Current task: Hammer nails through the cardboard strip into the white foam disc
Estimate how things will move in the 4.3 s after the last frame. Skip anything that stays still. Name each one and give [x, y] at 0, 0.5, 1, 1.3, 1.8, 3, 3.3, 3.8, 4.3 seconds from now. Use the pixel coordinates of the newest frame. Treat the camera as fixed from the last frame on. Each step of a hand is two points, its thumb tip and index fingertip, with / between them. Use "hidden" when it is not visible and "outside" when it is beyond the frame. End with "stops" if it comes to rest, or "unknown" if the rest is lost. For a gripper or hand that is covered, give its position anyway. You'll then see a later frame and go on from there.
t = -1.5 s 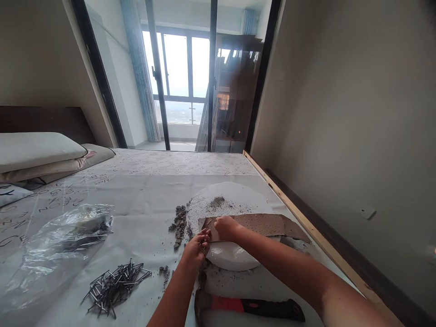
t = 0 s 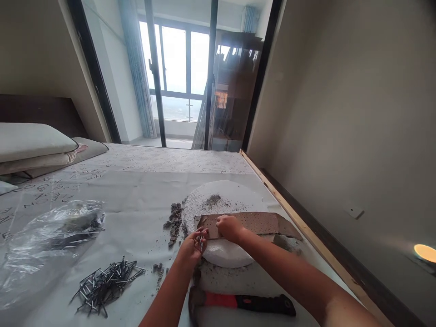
right hand: [220, 232]/[221, 231] [218, 235]/[219, 231] [219, 224]/[220, 224] [206, 227]/[205, 229] [222, 232]/[225, 230] [221, 223]/[224, 224] [208, 233]/[211, 235] [209, 227]/[213, 229] [226, 234]/[228, 231]

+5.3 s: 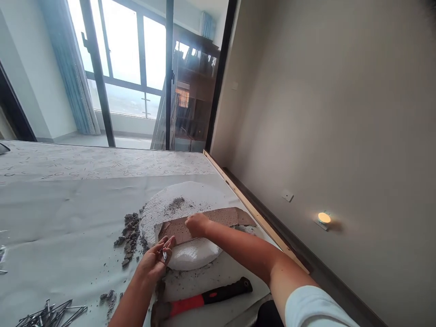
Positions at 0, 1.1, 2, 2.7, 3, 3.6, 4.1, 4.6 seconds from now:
claw hammer with red and black handle: [196, 301] [196, 301] [196, 301] [200, 303] [233, 248] [243, 247] [252, 246] [247, 254]
white foam disc: [189, 223] [189, 223] [195, 225] [194, 224] [192, 226] [197, 227] [203, 251] [206, 249]
perforated brown cardboard strip: [208, 221] [208, 221] [214, 222] [215, 221] [212, 226] [212, 228] [223, 253] [231, 250]
small bunch of nails: [163, 255] hidden outside stops
left hand: [166, 246]/[167, 236] outside/[126, 311] unknown
right hand: [189, 234]/[191, 229] outside [232, 252]/[232, 251] [234, 310]/[224, 295] [243, 287]/[242, 284] unknown

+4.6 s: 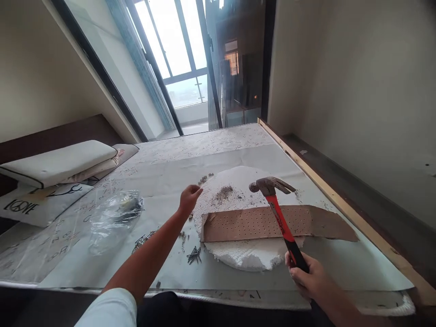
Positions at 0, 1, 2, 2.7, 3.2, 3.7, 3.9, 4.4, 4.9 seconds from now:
claw hammer with red and black handle: [285, 229] [287, 249] [256, 254] [234, 257] [232, 261] [230, 265] [231, 254] [236, 245] [233, 254]
left hand: [203, 189]/[201, 190] [190, 255]/[196, 252] [205, 228]/[208, 230] [206, 230]/[209, 231] [205, 232]/[209, 234] [205, 232]/[208, 237] [205, 232]/[209, 236] [206, 232]/[209, 235] [203, 233]/[206, 230]
right hand: [288, 270]/[288, 267] [292, 298]/[288, 286] [264, 308]/[263, 299] [239, 296]/[250, 296] unknown

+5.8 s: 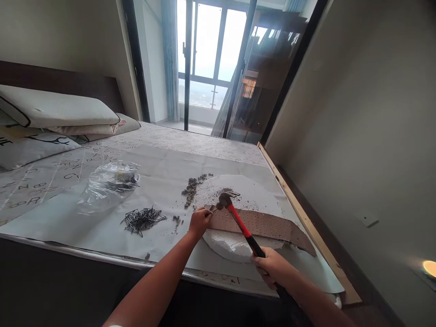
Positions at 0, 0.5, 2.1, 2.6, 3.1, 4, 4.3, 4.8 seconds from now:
claw hammer with red and black handle: [247, 234] [237, 241] [254, 237] [253, 239] [253, 238] [253, 239] [251, 240] [247, 237]
left hand: [212, 215]/[214, 216] [209, 218]/[211, 223] [184, 236]/[185, 237] [187, 237]/[187, 236] unknown
right hand: [248, 260]/[254, 259] [248, 268]/[252, 264] [249, 260]/[255, 262] [250, 263]/[256, 265] [251, 263]/[257, 265] [251, 263]/[257, 268] [249, 265]/[255, 270] [247, 260]/[254, 263]

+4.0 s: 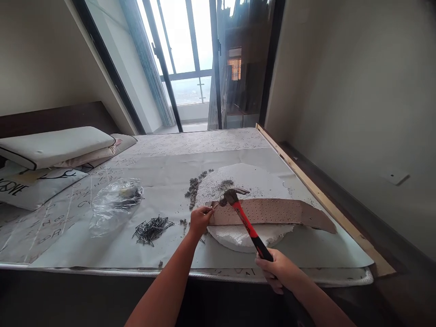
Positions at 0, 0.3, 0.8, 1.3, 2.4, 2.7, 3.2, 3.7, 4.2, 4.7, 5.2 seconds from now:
claw hammer with red and black handle: [252, 233] [250, 234] [243, 233] [244, 222] [239, 240] [237, 240] [236, 235] [254, 233] [254, 233] [254, 234] [251, 239]
steel nail: hidden hidden hidden hidden hidden hidden hidden hidden [201, 211] [215, 209] [215, 213]
left hand: [214, 210]/[215, 211] [213, 212]/[215, 214] [212, 216]/[214, 218] [212, 216]/[214, 218] [200, 215]/[203, 211] [200, 216]/[202, 212] [192, 219]/[195, 216] unknown
right hand: [252, 259]/[261, 262] [250, 261]/[260, 264] [244, 259]/[254, 259] [246, 254]/[256, 255] [250, 265]/[254, 264] [248, 267]/[250, 262] [240, 264]/[248, 264] [251, 258]/[259, 261] [251, 260]/[259, 263] [252, 262]/[261, 266] [253, 265]/[261, 267]

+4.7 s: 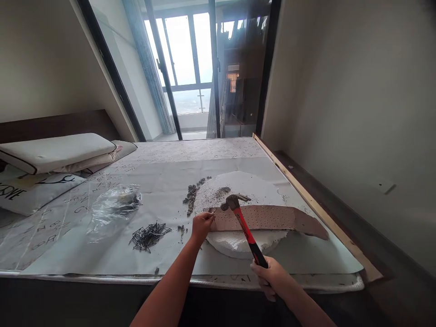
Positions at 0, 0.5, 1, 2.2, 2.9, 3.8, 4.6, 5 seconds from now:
claw hammer with red and black handle: [250, 238] [247, 243] [240, 240] [244, 236] [252, 239] [256, 239] [253, 246] [248, 244]
steel nail: [213, 214] [213, 218] [213, 223] hidden hidden hidden hidden hidden
left hand: [215, 216]/[216, 218] [214, 219]/[216, 222] [215, 222]/[216, 225] [189, 234]/[189, 235] unknown
right hand: [247, 264]/[256, 269] [249, 268]/[257, 270] [248, 263]/[256, 263] [242, 259]/[252, 266] [251, 261]/[259, 270] [256, 262]/[262, 270] [252, 271]/[262, 279] [251, 271]/[261, 275]

